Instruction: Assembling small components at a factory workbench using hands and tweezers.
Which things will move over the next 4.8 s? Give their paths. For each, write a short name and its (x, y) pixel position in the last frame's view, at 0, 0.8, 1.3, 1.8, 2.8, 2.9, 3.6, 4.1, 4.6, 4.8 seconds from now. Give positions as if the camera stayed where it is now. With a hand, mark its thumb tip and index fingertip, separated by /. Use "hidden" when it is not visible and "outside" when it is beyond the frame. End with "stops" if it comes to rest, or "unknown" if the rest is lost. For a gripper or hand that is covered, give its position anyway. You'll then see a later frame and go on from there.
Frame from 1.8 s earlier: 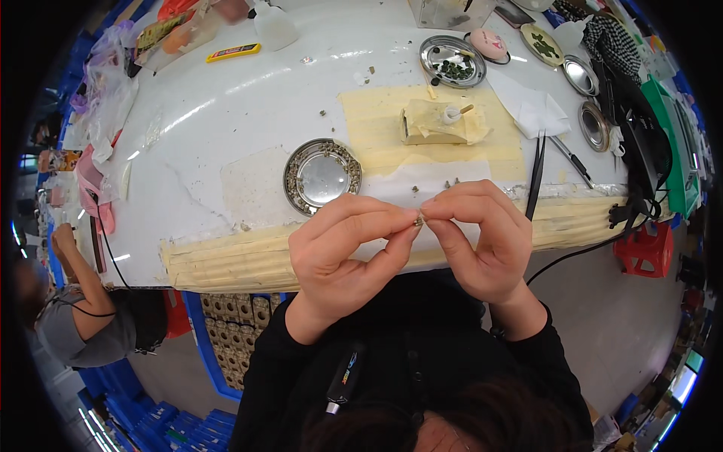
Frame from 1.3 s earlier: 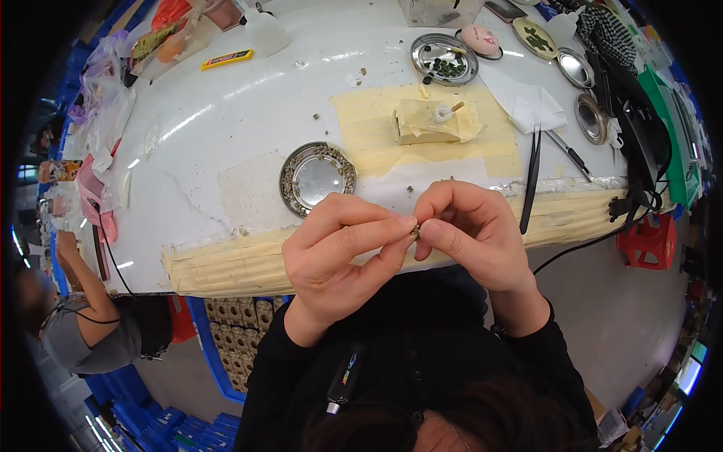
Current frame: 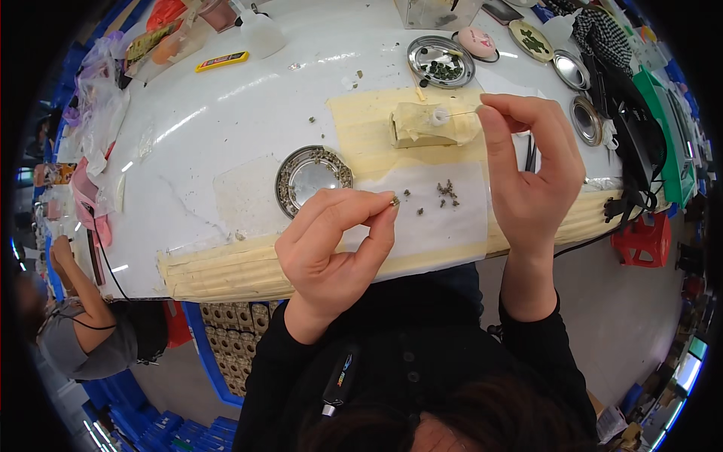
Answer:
small metal stud earring: (395, 201) (398, 202) (398, 202) (396, 201) (397, 201) (396, 201) (392, 201) (398, 204) (406, 211) (403, 208)
glue needle with cream handle: (476, 112) (447, 183) (479, 113) (456, 181) (442, 183) (441, 184) (450, 107) (454, 116) stops
right hand: (479, 112)/(489, 107) (469, 177)/(453, 171) (483, 110)/(491, 108) (468, 177)/(469, 164) unknown

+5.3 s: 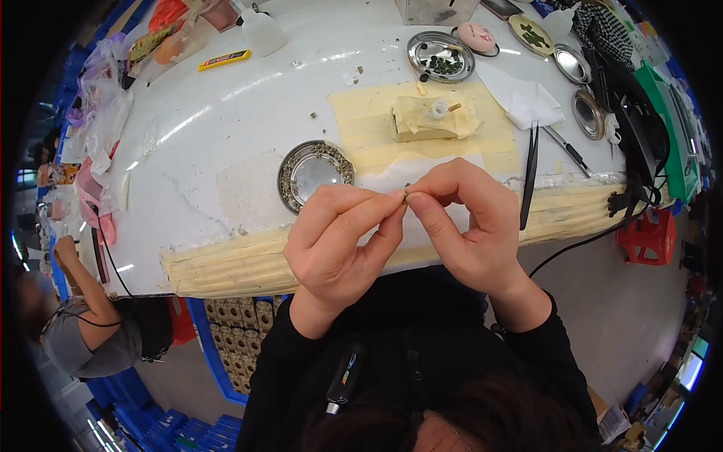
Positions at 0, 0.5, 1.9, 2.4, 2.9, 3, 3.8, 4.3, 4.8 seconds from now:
small metal stud earring: (406, 197) (410, 203) (415, 207) (420, 219) (419, 228) (418, 219) (416, 206) stops
left hand: (393, 204)/(397, 191) (394, 208)/(398, 196) (399, 212)/(403, 199) (402, 221)/(406, 206) (405, 229)/(409, 216) (399, 222)/(405, 212) (398, 212)/(400, 204) (400, 211)/(405, 201) (399, 217)/(403, 206)
right hand: (417, 197)/(415, 196) (416, 199)/(413, 201) (415, 204)/(417, 205) (418, 211)/(422, 219) (421, 216)/(417, 221) (421, 211)/(420, 213) (418, 206)/(416, 204) (420, 201)/(421, 204) (422, 206)/(420, 206)

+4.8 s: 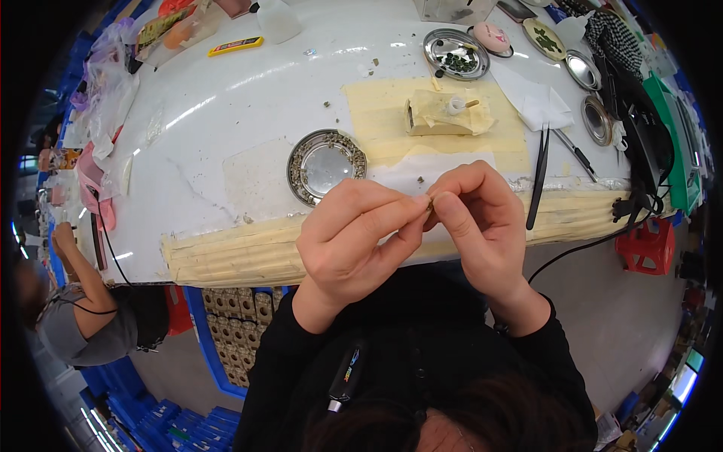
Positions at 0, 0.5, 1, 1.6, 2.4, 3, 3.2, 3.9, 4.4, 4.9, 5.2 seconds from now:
small metal stud earring: (430, 205) (432, 213) (423, 197) (421, 194) (426, 204) (425, 202) (422, 199) (422, 200) (419, 199) (414, 202) (411, 199)
left hand: (410, 211)/(417, 198) (409, 219)/(419, 204) (405, 202)/(410, 193) (404, 201)/(411, 192) (407, 206)/(414, 194) (407, 204)/(413, 194) (405, 202)/(409, 191) (406, 205)/(412, 194) (405, 204)/(409, 190) (402, 209)/(404, 195) (399, 211)/(397, 195)
right hand: (436, 200)/(433, 200) (440, 196)/(427, 203) (434, 199)/(431, 188) (431, 197)/(432, 187) (433, 191)/(428, 185) (439, 190)/(427, 183) (440, 194)/(426, 186) (434, 195)/(425, 184) (435, 189)/(421, 191) (430, 191)/(415, 190) (425, 198)/(413, 191)

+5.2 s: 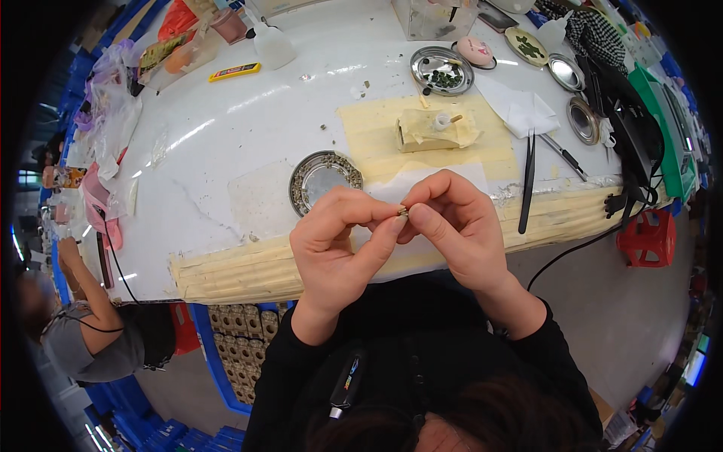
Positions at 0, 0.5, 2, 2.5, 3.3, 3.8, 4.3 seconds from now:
right hand: (417, 210)/(407, 204) (417, 210)/(419, 203) (423, 207)/(413, 214) (420, 207)/(414, 203) (419, 212)/(416, 203) (427, 204)/(423, 196) (420, 207)/(412, 215)

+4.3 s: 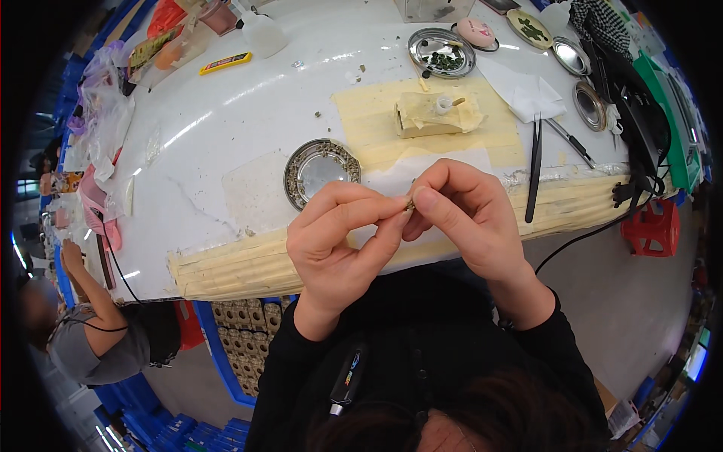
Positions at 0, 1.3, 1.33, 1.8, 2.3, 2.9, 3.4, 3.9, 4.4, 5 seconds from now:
glue needle with cream handle: (456, 103) (464, 163) (460, 169) (451, 177) (450, 177) (499, 113) (488, 102) (457, 100) stops
white tissue: (526, 90) (526, 90) (526, 90) (526, 90) (526, 90) (526, 90) (526, 90) (526, 90) (576, 84) (440, 227)
left hand: (396, 213)/(397, 199) (392, 208)/(391, 192) (393, 208)/(391, 192) (396, 210)/(398, 195) (397, 208)/(398, 193) (396, 208)/(397, 193) (395, 208)/(396, 193) (393, 209)/(394, 194) (393, 207)/(397, 195) (424, 245)/(427, 230)
right hand: (422, 197)/(413, 204) (477, 151)/(474, 141) (476, 158)/(469, 146) (471, 164)/(457, 157) (468, 165)/(455, 159) (516, 109)/(509, 108) (494, 96)/(500, 98) (525, 96)/(531, 85) (609, 81)/(608, 81) (455, 245)/(451, 231)

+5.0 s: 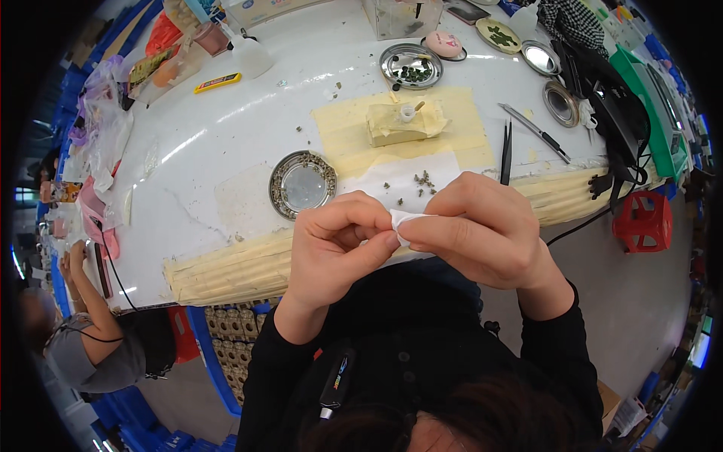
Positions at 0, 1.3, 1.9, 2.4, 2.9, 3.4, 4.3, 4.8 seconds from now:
small metal stud earring: hidden (396, 214) (395, 213) (391, 215) (374, 202) (367, 202) (373, 203) (372, 203)
glue needle with cream handle: (417, 108) (417, 108) (417, 108) (417, 108) (417, 108) (432, 108) (399, 183) (405, 179)
white tissue: (407, 224) (522, 127) stops
left hand: (393, 242)/(394, 226) (384, 218)/(383, 205) (383, 221)/(383, 205) (381, 223)/(379, 207) (367, 216)/(363, 204) stops
right hand: (421, 239)/(412, 223) (406, 218)/(408, 211) (404, 211)/(402, 212) (400, 211)/(401, 212) (445, 119)/(450, 111) (443, 112)/(450, 107) (415, 181)/(415, 166) unknown

